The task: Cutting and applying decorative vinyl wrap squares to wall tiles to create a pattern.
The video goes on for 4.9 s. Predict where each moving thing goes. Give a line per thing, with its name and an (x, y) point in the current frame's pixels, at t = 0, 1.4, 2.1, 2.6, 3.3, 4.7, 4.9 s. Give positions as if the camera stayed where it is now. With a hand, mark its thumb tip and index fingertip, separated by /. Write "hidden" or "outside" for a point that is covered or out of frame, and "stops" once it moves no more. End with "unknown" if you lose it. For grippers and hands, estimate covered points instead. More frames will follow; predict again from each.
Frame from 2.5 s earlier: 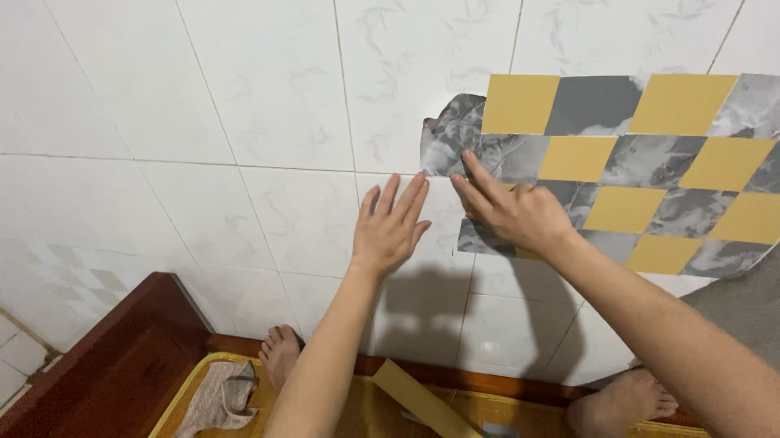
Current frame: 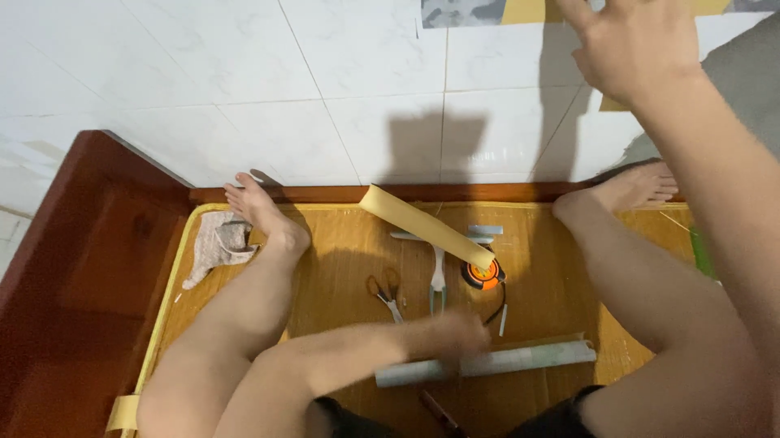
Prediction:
left hand: (250, 187)/(277, 192) outside outside outside outside outside outside
right hand: (596, 33)/outside outside outside outside outside outside outside

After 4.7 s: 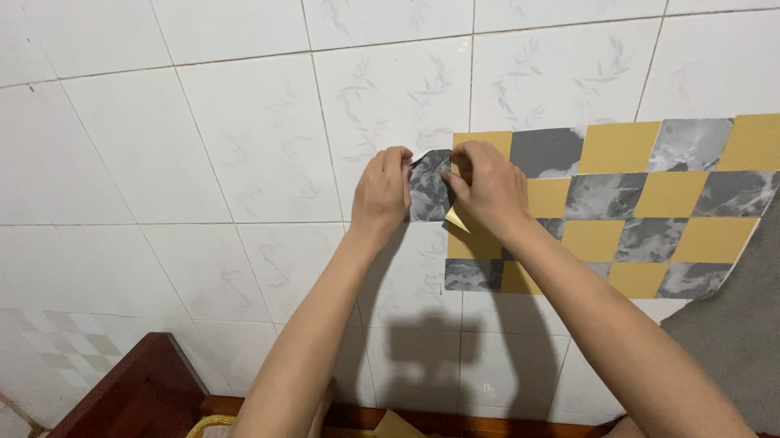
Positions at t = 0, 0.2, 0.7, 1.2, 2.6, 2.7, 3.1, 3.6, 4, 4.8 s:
gray marble vinyl square: (428, 186) (430, 189) (435, 202) (428, 225) (419, 177) (420, 174) (423, 166) stops
curled yellow paper square: (458, 219) (461, 222) (481, 223) (496, 273) (456, 232) (455, 230) (451, 219) (445, 213) stops
left hand: (408, 164)/(407, 158) (408, 173)/(412, 170) (412, 202)/(419, 203) (405, 242)/(415, 241) (410, 160)/(400, 147) (409, 156)/(394, 148) (411, 155)/(408, 149) (406, 149)/(405, 136) stops
right hand: (450, 179)/(456, 158) (449, 180)/(460, 148) (462, 179)/(457, 174) (464, 233)/(458, 229) (444, 181)/(440, 171) (450, 177)/(441, 165) (447, 161)/(443, 141) (443, 156)/(444, 134) stops

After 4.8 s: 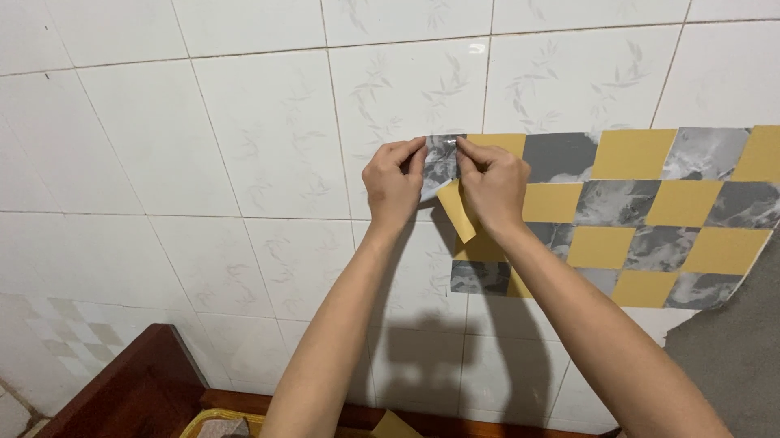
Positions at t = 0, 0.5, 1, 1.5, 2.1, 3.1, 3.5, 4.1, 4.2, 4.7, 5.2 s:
gray marble vinyl square: (438, 165) (436, 168) (439, 167) (431, 167) (438, 170) (446, 176) (447, 170) (447, 178) stops
curled yellow paper square: (457, 212) (455, 214) (457, 211) (456, 208) (455, 208) (505, 262) (468, 272) (471, 288) (477, 290) (492, 303) (484, 279)
left hand: (424, 150)/(423, 136) (423, 153)/(426, 142) (420, 147)/(427, 138) (425, 147)/(431, 139) (422, 155)/(430, 142) (457, 211)/(441, 160) (445, 225)/(446, 205) (482, 229)/(475, 174) (474, 213)/(466, 156) (473, 196)/(466, 140) (442, 229)/(410, 174)
right hand: (462, 157)/(458, 135) (460, 161)/(455, 142) (458, 156)/(455, 138) (461, 155)/(460, 137) (458, 153)/(457, 145) (490, 213)/(489, 192) (462, 230)/(448, 196) (462, 254)/(466, 235) (466, 255)/(462, 229) (476, 265)/(451, 225) (486, 246)/(448, 197)

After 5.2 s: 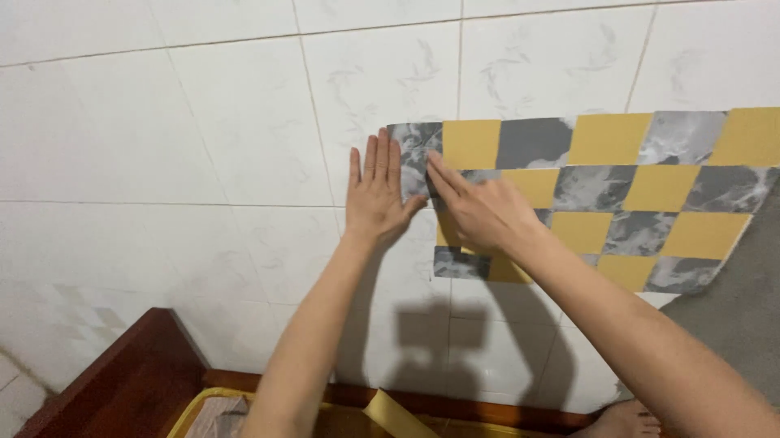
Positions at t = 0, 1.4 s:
right hand: (472, 216)/(432, 168) (436, 220)/(439, 172)

